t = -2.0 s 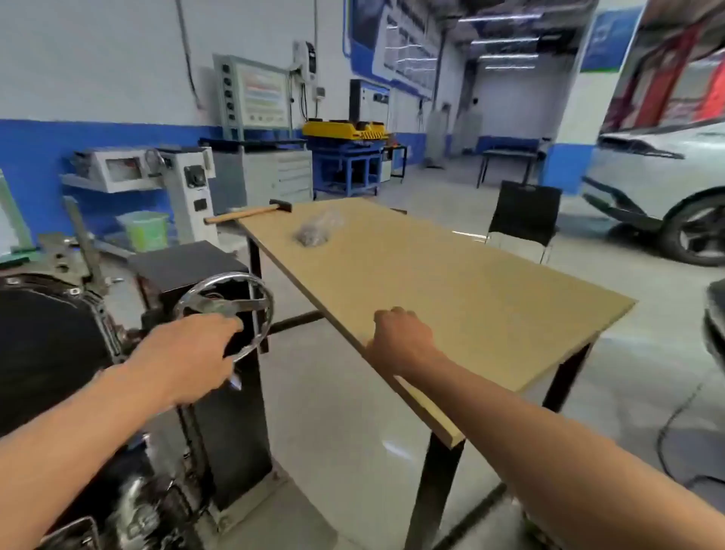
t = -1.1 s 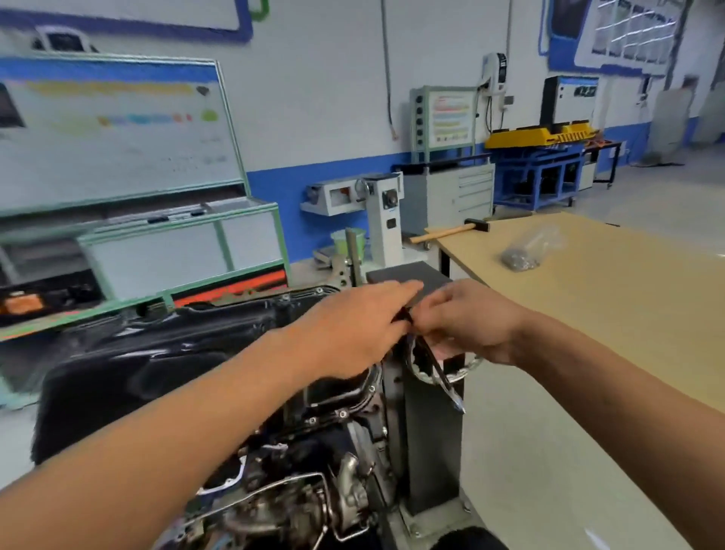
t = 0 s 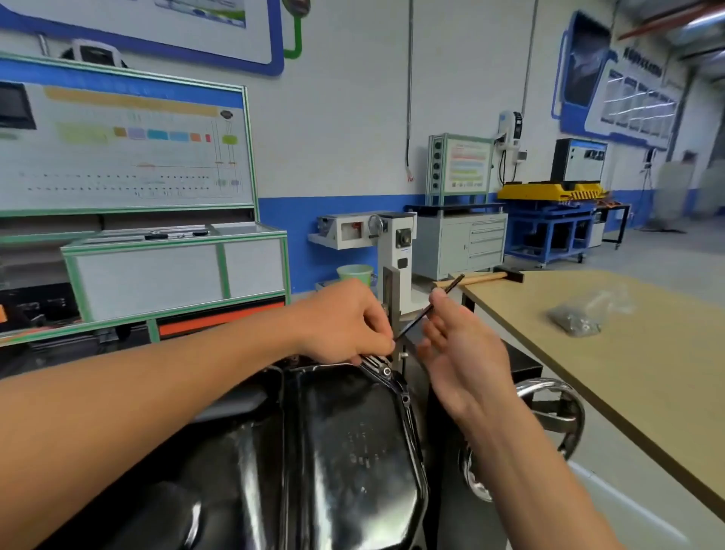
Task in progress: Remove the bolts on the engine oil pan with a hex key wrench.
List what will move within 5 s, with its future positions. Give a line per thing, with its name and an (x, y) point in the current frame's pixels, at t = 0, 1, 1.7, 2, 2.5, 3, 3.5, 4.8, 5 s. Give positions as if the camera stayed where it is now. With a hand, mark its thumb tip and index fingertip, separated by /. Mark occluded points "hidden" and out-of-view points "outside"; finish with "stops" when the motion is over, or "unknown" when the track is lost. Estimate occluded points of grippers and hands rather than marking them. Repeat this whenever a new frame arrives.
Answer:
black L-shaped hex key: (427, 310) (441, 361) (410, 339) (395, 327) (399, 332) (394, 330) (371, 349) (341, 300) (351, 298)
left hand: (391, 344)/(390, 354) (403, 365)/(401, 367) (393, 372)/(391, 372) (374, 339)/(386, 336) (405, 356)/(396, 352) (409, 359)/(409, 332) (373, 338)/(364, 333) (341, 271)/(352, 256) (349, 273)/(364, 254)
right hand: (428, 295)/(425, 301) (455, 349)/(445, 362) (424, 307)/(419, 328) (397, 297)/(404, 319) (399, 309)/(400, 333) (383, 364)/(390, 375) (378, 363)/(388, 382) (342, 336)/(342, 361) (347, 333)/(344, 360)

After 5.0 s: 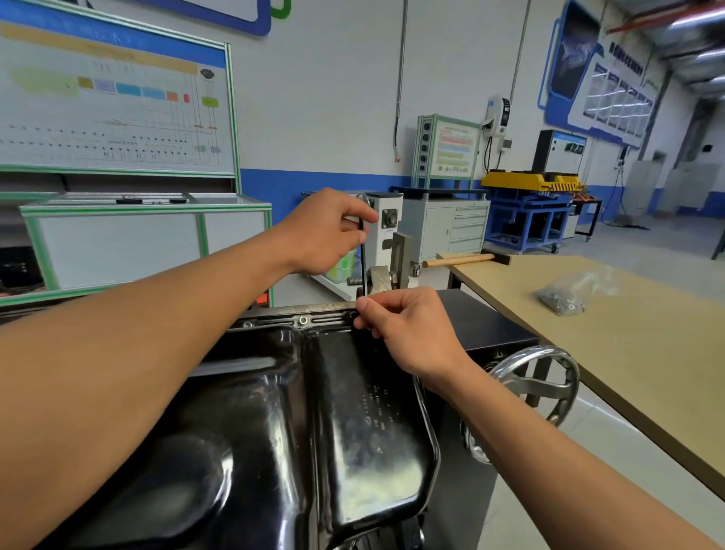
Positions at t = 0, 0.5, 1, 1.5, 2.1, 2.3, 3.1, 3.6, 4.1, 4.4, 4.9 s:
black L-shaped hex key: (364, 261) (365, 264) (330, 276) (300, 310) (293, 273) (298, 266) (325, 260) (325, 264) (301, 264) (288, 276) (237, 320)
left hand: (361, 235)/(376, 217) (369, 247)/(392, 235) (310, 231)/(292, 248) (241, 301)/(247, 322) (245, 249)/(252, 254) (284, 222)/(292, 224) (339, 244)/(346, 211) (335, 250)/(345, 216) (302, 248)/(303, 225) (287, 239)/(275, 236) (211, 320)/(201, 321)
right hand: (359, 296)/(356, 323) (352, 298)/(354, 327) (350, 302)/(363, 329) (348, 310)/(349, 316) (316, 305)/(334, 319) (291, 313)/(308, 326) (299, 304)/(311, 320) (298, 304)/(313, 323) (299, 309)/(310, 324) (289, 313)/(306, 326) (286, 318)/(288, 327)

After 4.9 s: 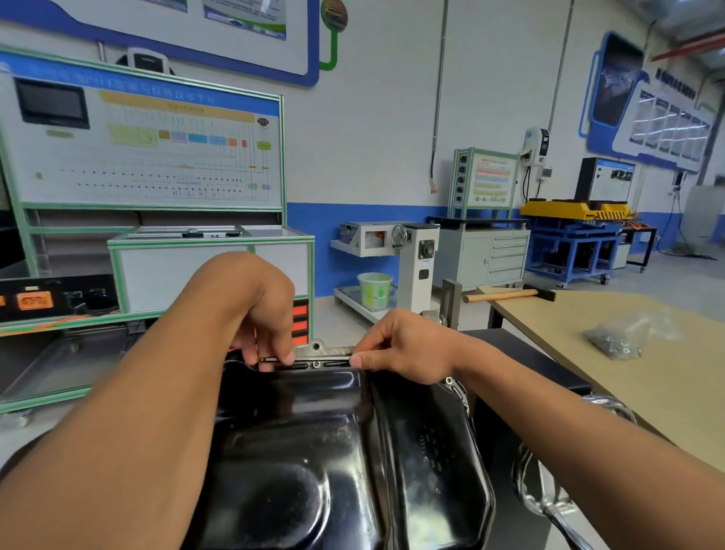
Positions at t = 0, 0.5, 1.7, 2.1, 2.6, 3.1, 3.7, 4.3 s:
black L-shaped hex key: (309, 358) (315, 355) (342, 308) (340, 312) (330, 313) (325, 308) (326, 305) (344, 313)
left hand: (288, 358)/(280, 359) (274, 357)/(276, 355) (356, 280)/(363, 268) (352, 284)/(360, 272) (322, 280)/(331, 274) (322, 275)/(336, 270) (323, 281)/(342, 275) (348, 282)/(368, 279)
right hand: (351, 359)/(351, 366) (353, 356)/(374, 366) (316, 347)/(324, 361) (316, 348)/(337, 362) (319, 350)/(347, 360) (313, 347)/(336, 362) (307, 343)/(328, 360) (315, 345)/(352, 355)

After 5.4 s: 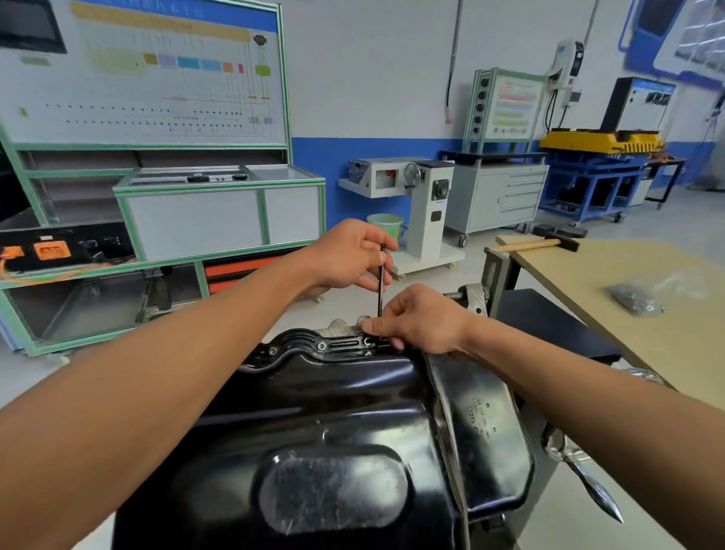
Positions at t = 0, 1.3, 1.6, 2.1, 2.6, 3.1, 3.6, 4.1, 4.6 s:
black L-shaped hex key: (381, 289) (321, 342) (322, 323) (317, 294) (360, 297) (354, 301) (355, 301) (347, 294) (296, 301)
left hand: (380, 256)/(394, 252) (283, 337)/(303, 340) (291, 308)/(307, 307) (313, 262)/(316, 248) (378, 274)/(385, 261) (374, 275)/(381, 265) (373, 275)/(382, 264) (359, 266)/(366, 253) (283, 270)/(285, 262)
right hand: (356, 323)/(397, 341) (357, 343)/(371, 353) (353, 339)/(376, 348) (314, 326)/(337, 343) (330, 333)/(339, 344) (327, 333)/(344, 347) (325, 333)/(353, 351) (320, 331)/(347, 347) (306, 331)/(319, 347)

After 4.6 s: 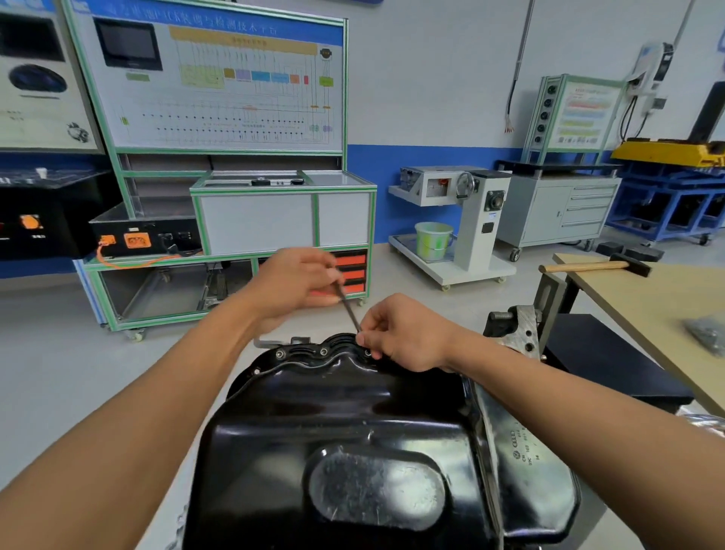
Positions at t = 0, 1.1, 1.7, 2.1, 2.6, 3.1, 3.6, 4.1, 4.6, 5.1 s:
black L-shaped hex key: (348, 307) (325, 296) (343, 304) (348, 305) (352, 306) (330, 300) (265, 335) (293, 298) (300, 306) (290, 305)
left hand: (338, 277)/(341, 270) (329, 258)/(337, 244) (353, 269)/(366, 263) (358, 273)/(369, 267) (363, 275)/(377, 270) (331, 267)/(342, 257) (225, 322)/(232, 314) (304, 259)/(312, 251) (312, 270)/(323, 265) (299, 266)/(311, 260)
right hand: (355, 336)/(367, 352) (312, 342)/(328, 348) (317, 342)/(352, 343) (324, 342)/(344, 353) (322, 340)/(339, 347) (314, 342)/(341, 344) (303, 344)/(316, 347) (272, 335)/(292, 353) (269, 341)/(302, 356) (272, 337)/(299, 353)

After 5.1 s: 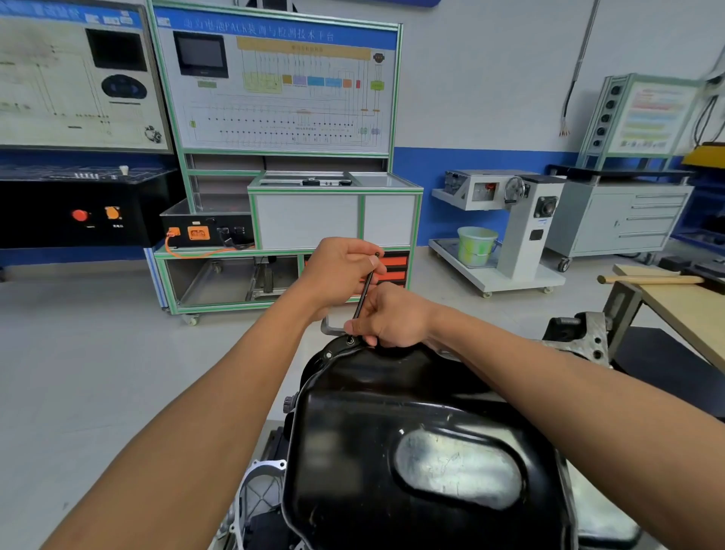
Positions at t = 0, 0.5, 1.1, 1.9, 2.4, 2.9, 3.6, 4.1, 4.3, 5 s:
black L-shaped hex key: (364, 296) (314, 310) (302, 382) outside outside (292, 526) (291, 522) (293, 513) (298, 534) (296, 529)
left hand: (372, 260)/(384, 255) (286, 285)/(292, 279) (288, 390)/(298, 403) outside outside (254, 545)/outside (259, 533)/outside (260, 527)/(260, 538) outside outside
right hand: (345, 324)/(372, 340) (330, 331)/(351, 344) (322, 350)/(342, 354) outside outside (316, 510)/(294, 525) (321, 508)/(296, 520) (321, 501)/(293, 513) (327, 514)/(303, 531) (323, 500)/(297, 532)

